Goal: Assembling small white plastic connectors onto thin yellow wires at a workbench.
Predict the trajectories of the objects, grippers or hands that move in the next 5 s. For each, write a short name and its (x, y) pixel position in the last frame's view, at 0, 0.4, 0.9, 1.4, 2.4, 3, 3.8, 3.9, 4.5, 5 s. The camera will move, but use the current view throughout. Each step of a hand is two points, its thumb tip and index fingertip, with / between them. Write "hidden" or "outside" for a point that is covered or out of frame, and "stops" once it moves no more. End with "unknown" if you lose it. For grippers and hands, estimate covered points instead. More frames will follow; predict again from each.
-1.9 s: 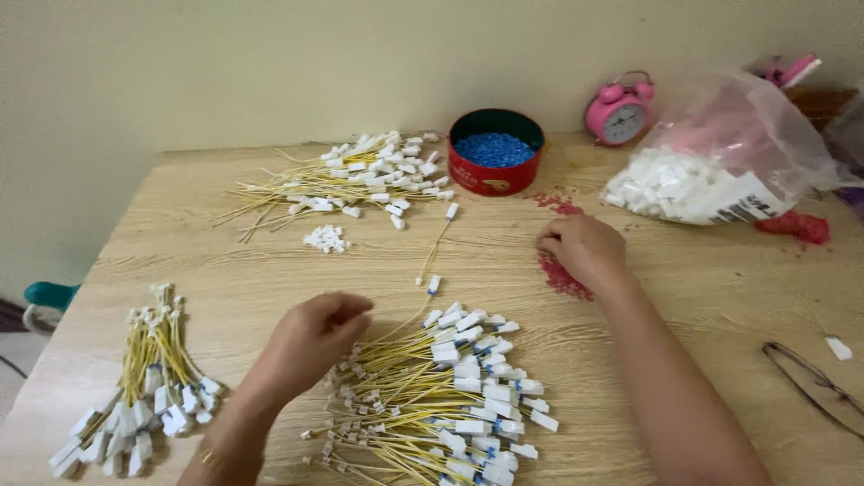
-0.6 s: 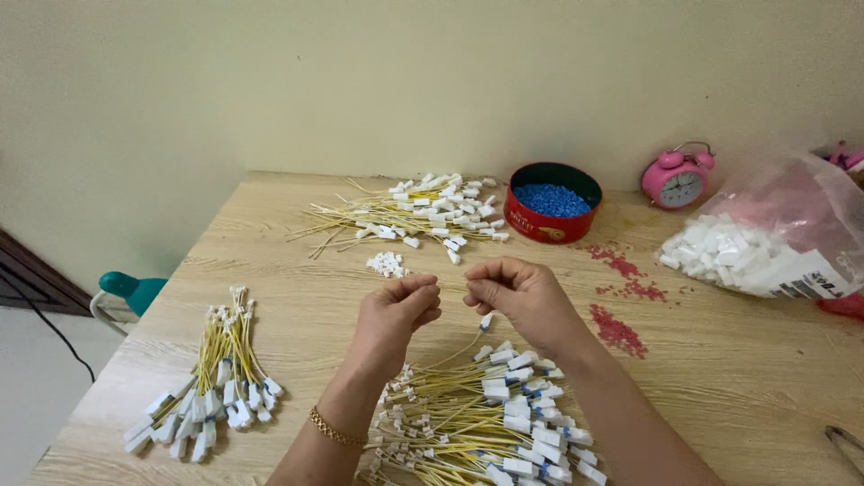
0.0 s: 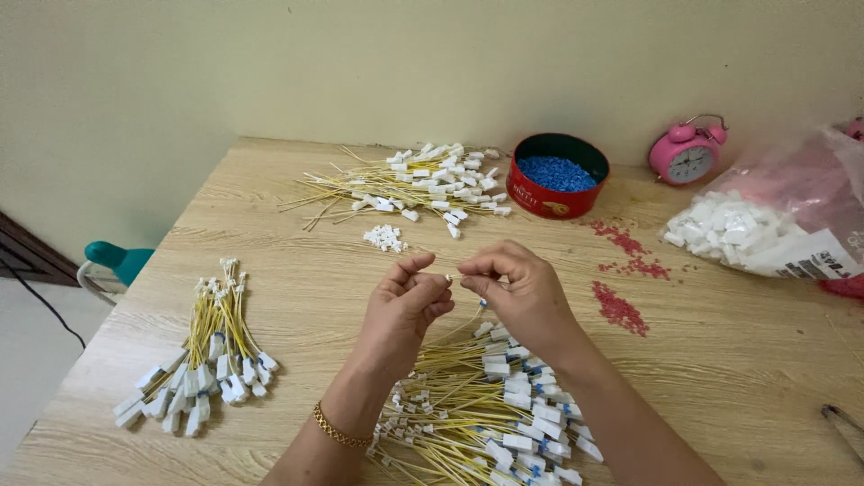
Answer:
large bundle of yellow wires with white connectors: (479, 412) (479, 412) (479, 412) (479, 412) (479, 412) (465, 431) (501, 397) (500, 395) (396, 357) (304, 336)
small bundle of yellow wires with white connectors: (205, 354) (205, 354) (205, 354) (205, 354) (205, 354) (205, 354) (205, 354) (205, 354) (177, 380) (96, 425)
yellow wire with white connectors: (456, 279) (457, 283) (458, 285) (458, 288) (452, 305) hidden hidden hidden hidden hidden
left hand: (437, 280)/(431, 260) (440, 283)/(433, 262) (443, 286)/(438, 265) (446, 287)/(442, 266) (410, 299)/(420, 289) outside/(434, 346) (359, 358)/(333, 292) (303, 325)/(255, 272) (181, 347)/(175, 322) (95, 404)/(76, 356)
right hand: (465, 282)/(460, 273) (462, 288)/(457, 279) (461, 291)/(455, 283) (461, 295)/(460, 290) (541, 260)/(542, 253) outside/(491, 369) (448, 425)/(439, 355) (451, 417)/(438, 358) (354, 344)/(350, 326) (258, 322)/(260, 307)

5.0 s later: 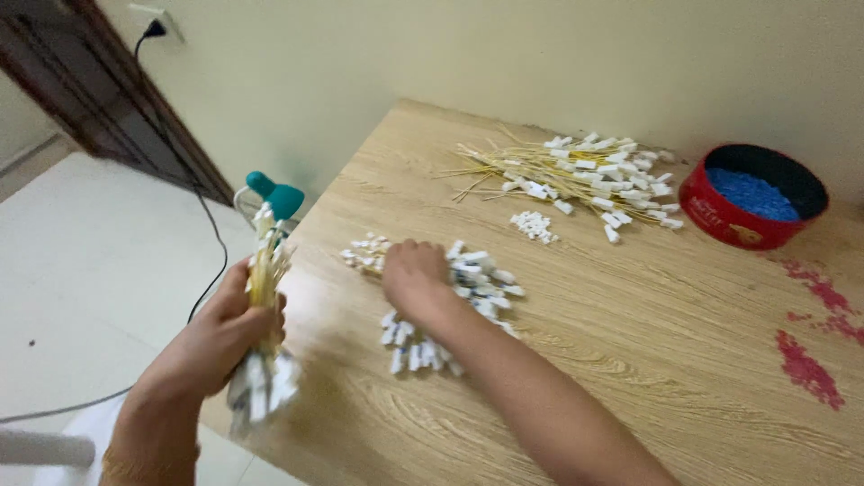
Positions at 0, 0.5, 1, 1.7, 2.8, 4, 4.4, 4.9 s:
large bundle of yellow wires with white connectors: (432, 297) (410, 290) stops
small bundle of yellow wires with white connectors: (266, 324) (483, 350) (635, 344) (685, 325) stops
yellow wire with white connectors: hidden hidden hidden hidden (632, 335) (639, 351) (622, 333) (623, 325)
left hand: (272, 307)/(260, 262) (486, 332)/(489, 302) (609, 324)/(593, 310) (590, 309)/(594, 280) (595, 309)/(599, 301) (587, 302)/(591, 296) (591, 306)/(589, 288) (604, 317)/(600, 288)
right hand: (398, 272)/(399, 260) (552, 278)/(551, 253) (647, 390)/(643, 327) (634, 370)/(635, 320) (800, 335)/(801, 335) (640, 317)/(629, 306) (626, 324)/(619, 313) (626, 326)/(619, 315)

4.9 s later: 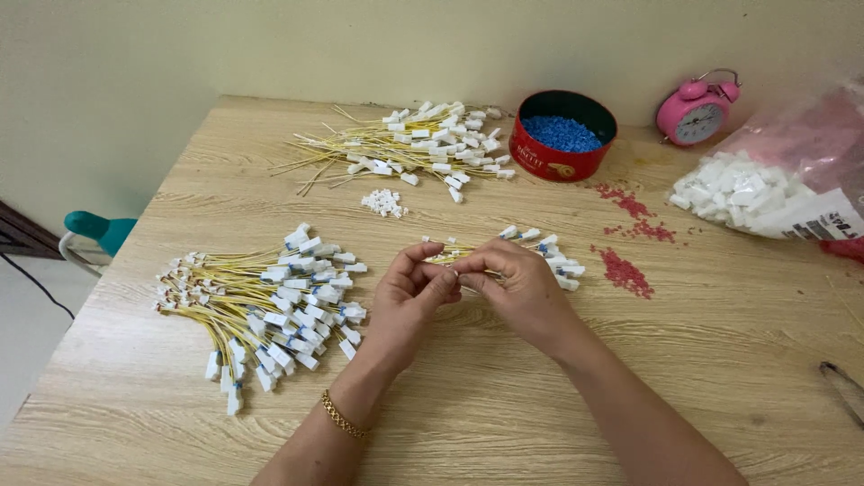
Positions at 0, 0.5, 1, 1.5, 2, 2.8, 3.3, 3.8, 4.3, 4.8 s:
yellow wire with white connectors: (466, 278) (467, 281) (486, 287) (523, 378) stops
yellow wire with white connectors: hidden hidden hidden hidden hidden (486, 279) (476, 278) (458, 261) (461, 262) (484, 273)
left hand: (448, 276)/(442, 249) (449, 277)/(444, 246) (468, 290)/(467, 251) (424, 281)/(428, 264) (429, 274)/(426, 260) (439, 270)/(436, 263) (424, 260)/(430, 252) (411, 253)/(407, 238) (425, 261)/(421, 243) (447, 273)/(439, 246)
right hand: (463, 279)/(456, 271) (467, 281)/(458, 275) (484, 290)/(478, 285) (507, 316)/(501, 320) (585, 245)/(598, 249) (586, 244)/(596, 246) (539, 228)/(539, 232) (470, 262)/(461, 252) (463, 264)/(457, 255) (488, 281)/(489, 269)

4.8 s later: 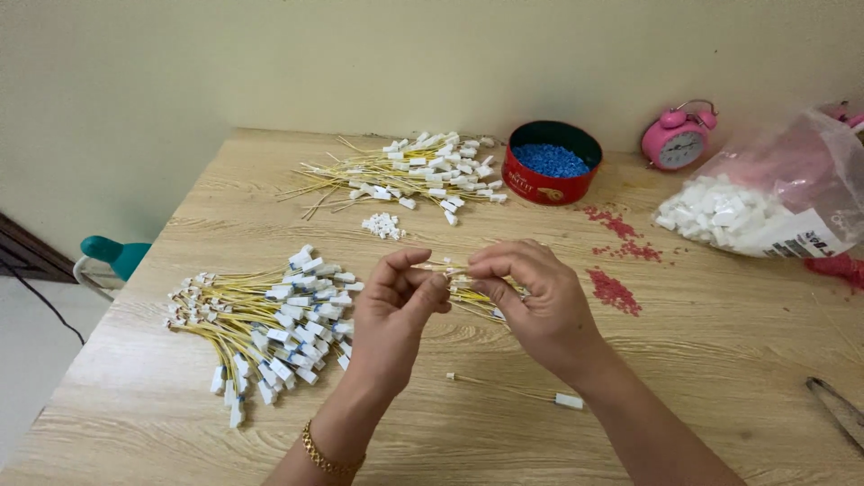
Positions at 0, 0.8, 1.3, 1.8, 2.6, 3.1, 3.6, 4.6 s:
yellow wire with white connectors: (470, 278) (483, 307) (485, 336) (510, 377) (497, 398) stops
yellow wire with white connectors: hidden hidden hidden hidden hidden (491, 301) (461, 296) (463, 310)
left hand: (438, 280)/(431, 256) (460, 309)/(457, 281) (463, 343)/(462, 308) (457, 379)/(448, 373) (451, 324)/(446, 330) (441, 296)/(449, 289) (436, 298)/(434, 275) (442, 311)/(440, 277)
right hand: (474, 286)/(474, 275) (475, 316)/(471, 307) (479, 340)/(471, 337) (546, 322)/(541, 314) (598, 265)/(609, 269) (547, 254)/(546, 250) (458, 304)/(455, 295) (457, 316)/(450, 307)

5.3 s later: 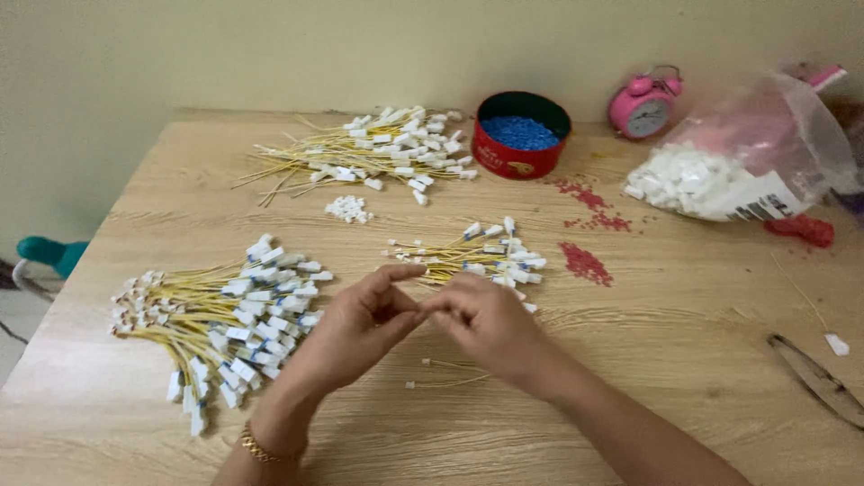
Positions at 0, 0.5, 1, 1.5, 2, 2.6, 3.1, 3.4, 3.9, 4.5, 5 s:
yellow wire with white connectors: (439, 309) (462, 367) stops
yellow wire with white connectors: hidden hidden hidden (476, 272) (457, 275) (437, 275) (406, 281) (402, 282) (406, 287) (409, 290) (423, 290)
left hand: (418, 316)/(422, 276) (506, 303)/(488, 277) (487, 270)/(475, 267) (426, 284)/(432, 272) (404, 283)/(410, 274) (401, 281)/(408, 269) (393, 280)/(403, 273) (397, 282)/(397, 265) (404, 288)/(404, 267) (405, 292)/(403, 264) (408, 292)/(409, 261)
right hand: (435, 318)/(424, 310) (513, 316)/(507, 308) (584, 217)/(588, 218) (581, 214)/(585, 217) (585, 219)/(588, 217) (538, 218)/(547, 224) (427, 285)/(418, 277) (421, 286)/(415, 277) (417, 292)/(413, 285) (432, 292)/(421, 286) (425, 294)/(416, 286)

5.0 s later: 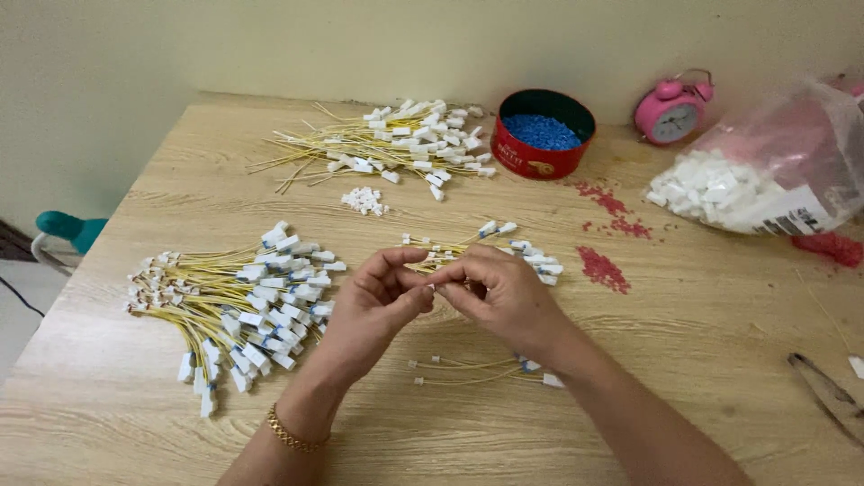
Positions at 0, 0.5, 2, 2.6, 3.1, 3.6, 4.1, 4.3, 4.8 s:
yellow wire with white connectors: (448, 288) (483, 356) (442, 354) stops
yellow wire with white connectors: hidden hidden (462, 293) (438, 282) stops
left hand: (424, 289)/(425, 256) (418, 344)/(420, 323) (410, 278)/(418, 268) (409, 275)/(420, 266) (408, 276)/(419, 267) (412, 279)/(417, 270) (418, 284)/(416, 266) stops
right hand: (442, 291)/(433, 283) (487, 353)/(489, 350) (466, 265)/(469, 260) (452, 273)/(444, 277) (445, 280)/(434, 272) (435, 287)/(430, 279) (437, 287)/(435, 282) (435, 291)/(435, 286) (441, 292)/(430, 285)

